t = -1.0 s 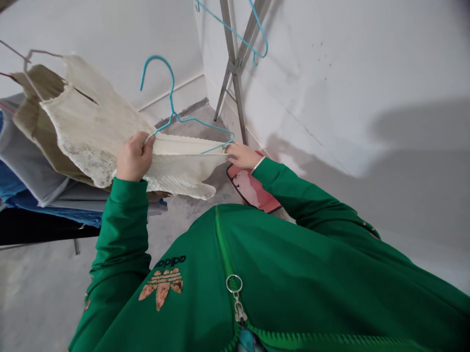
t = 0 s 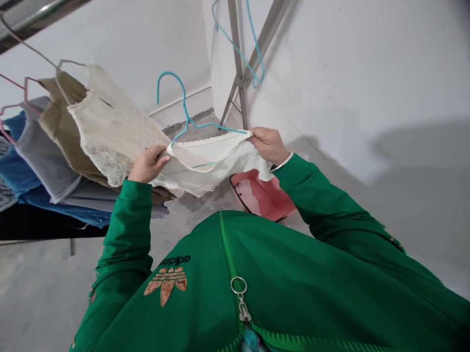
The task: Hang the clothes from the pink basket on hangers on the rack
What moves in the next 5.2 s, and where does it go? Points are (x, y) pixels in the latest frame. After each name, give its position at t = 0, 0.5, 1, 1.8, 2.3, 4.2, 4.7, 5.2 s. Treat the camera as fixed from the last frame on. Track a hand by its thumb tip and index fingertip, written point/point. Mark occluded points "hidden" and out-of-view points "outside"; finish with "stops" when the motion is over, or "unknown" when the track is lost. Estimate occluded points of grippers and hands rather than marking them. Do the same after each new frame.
plain white top: (209, 168) (219, 169) (219, 172) (238, 162) (177, 120) hidden (158, 122) (158, 122)
turquoise hanger: (195, 130) (206, 125) (206, 125) (190, 89) (114, 46) hidden hidden (116, 65)
white top with blue trim: (246, 196) hidden hidden hidden hidden hidden hidden (218, 177)
left hand: (172, 158)/(169, 155) (164, 151)/(164, 157) (160, 151)/(162, 156) (169, 166)/(166, 156) (189, 191)/(191, 185) (228, 233)/(231, 235) (232, 187)/(232, 181) (209, 147)/(206, 144)
right hand: (244, 138)/(241, 144) (261, 138)/(262, 145) (269, 146)/(268, 148) (251, 114)/(254, 123) (157, 84)/(173, 96) unknown

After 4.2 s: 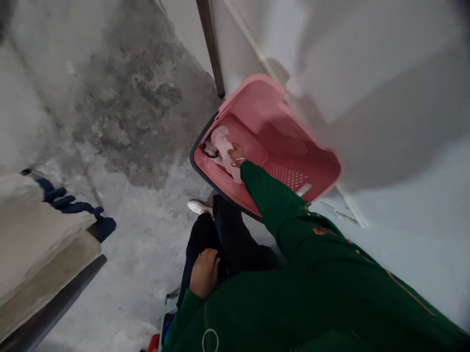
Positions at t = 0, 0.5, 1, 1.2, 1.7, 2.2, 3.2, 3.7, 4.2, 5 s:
left hand: (215, 258)/(219, 254) (198, 309)/(192, 263) unknown

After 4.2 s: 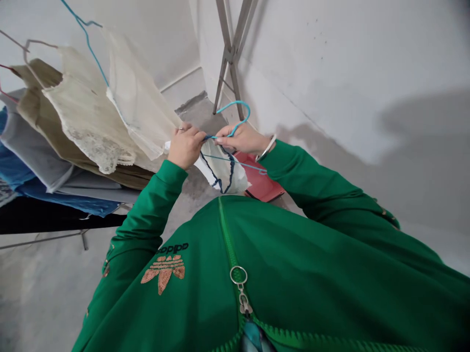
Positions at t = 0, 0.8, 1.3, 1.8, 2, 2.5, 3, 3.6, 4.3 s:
turquoise hanger: (228, 147) (228, 109) (173, 137) (163, 124) (163, 122) (157, 110) (161, 85) (139, 81) (200, 112)
white top with blue trim: (220, 168) (193, 165) (187, 169) (184, 158) (183, 163) (189, 144) (203, 137) (186, 129) (240, 167)
left hand: (207, 140)/(207, 142) (188, 126)/(185, 137) (148, 154)/(149, 158) (143, 147)/(143, 148) (143, 143)/(141, 142) (144, 131)/(144, 131) (140, 145)/(138, 143) (113, 105)/(118, 120) (178, 152)/(179, 146)
right hand: (211, 141)/(216, 144) (200, 152)/(199, 147) (235, 138)/(229, 136) (239, 143)/(234, 142) (234, 160)/(230, 161) (229, 108)/(227, 114) (260, 71)/(252, 81) (248, 95)/(256, 100) (260, 124)/(257, 138)

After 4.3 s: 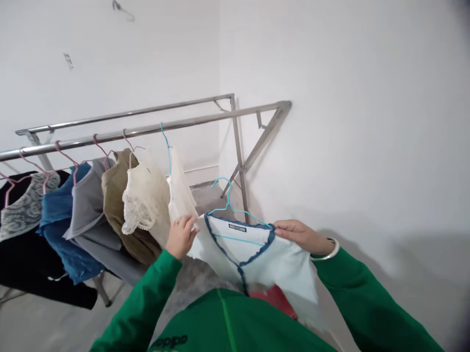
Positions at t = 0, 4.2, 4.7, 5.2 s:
turquoise hanger: (231, 212) (200, 148) stops
white top with blue trim: (253, 264) (208, 186) stops

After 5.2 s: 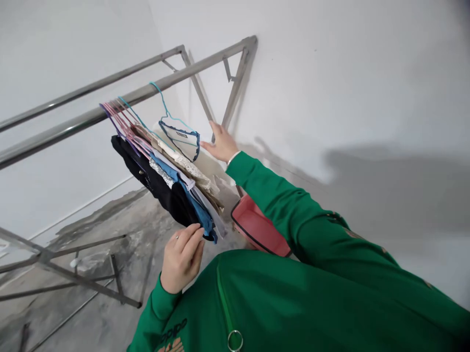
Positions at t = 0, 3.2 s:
plain white top: (187, 166) (192, 181)
left hand: (201, 240)/(207, 230) (187, 163)/(178, 150)
right hand: (201, 141)/(208, 123) (187, 164)/(182, 163)

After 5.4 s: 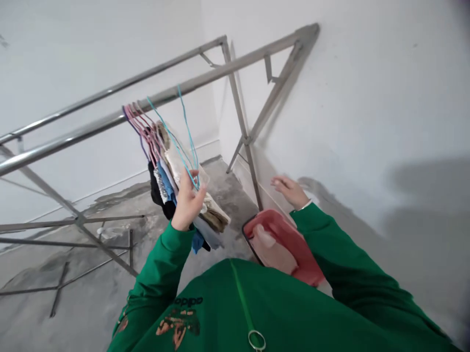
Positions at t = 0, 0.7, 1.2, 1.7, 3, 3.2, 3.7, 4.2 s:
turquoise hanger: (176, 147) (189, 140) (252, 94) (234, 121) stops
turquoise hanger: (190, 137) (190, 140) (254, 93) (238, 121) stops
cream lace top: (202, 196) (202, 196) (202, 196) (202, 196) (227, 189) (214, 195) (220, 207) (225, 189)
pale pink hanger: (151, 119) (151, 119) (151, 119) hidden (165, 126) (158, 135) (168, 135) (167, 135)
left hand: (205, 185)/(195, 164) (209, 199)/(201, 175) (180, 190)/(182, 174) unknown
right hand: (272, 180)/(271, 182) (198, 145)/(192, 141) (260, 118)/(254, 119) (238, 168)/(239, 149) (249, 175)/(238, 170) (221, 191)/(219, 191) (222, 205)/(213, 204) (241, 187)/(237, 183)

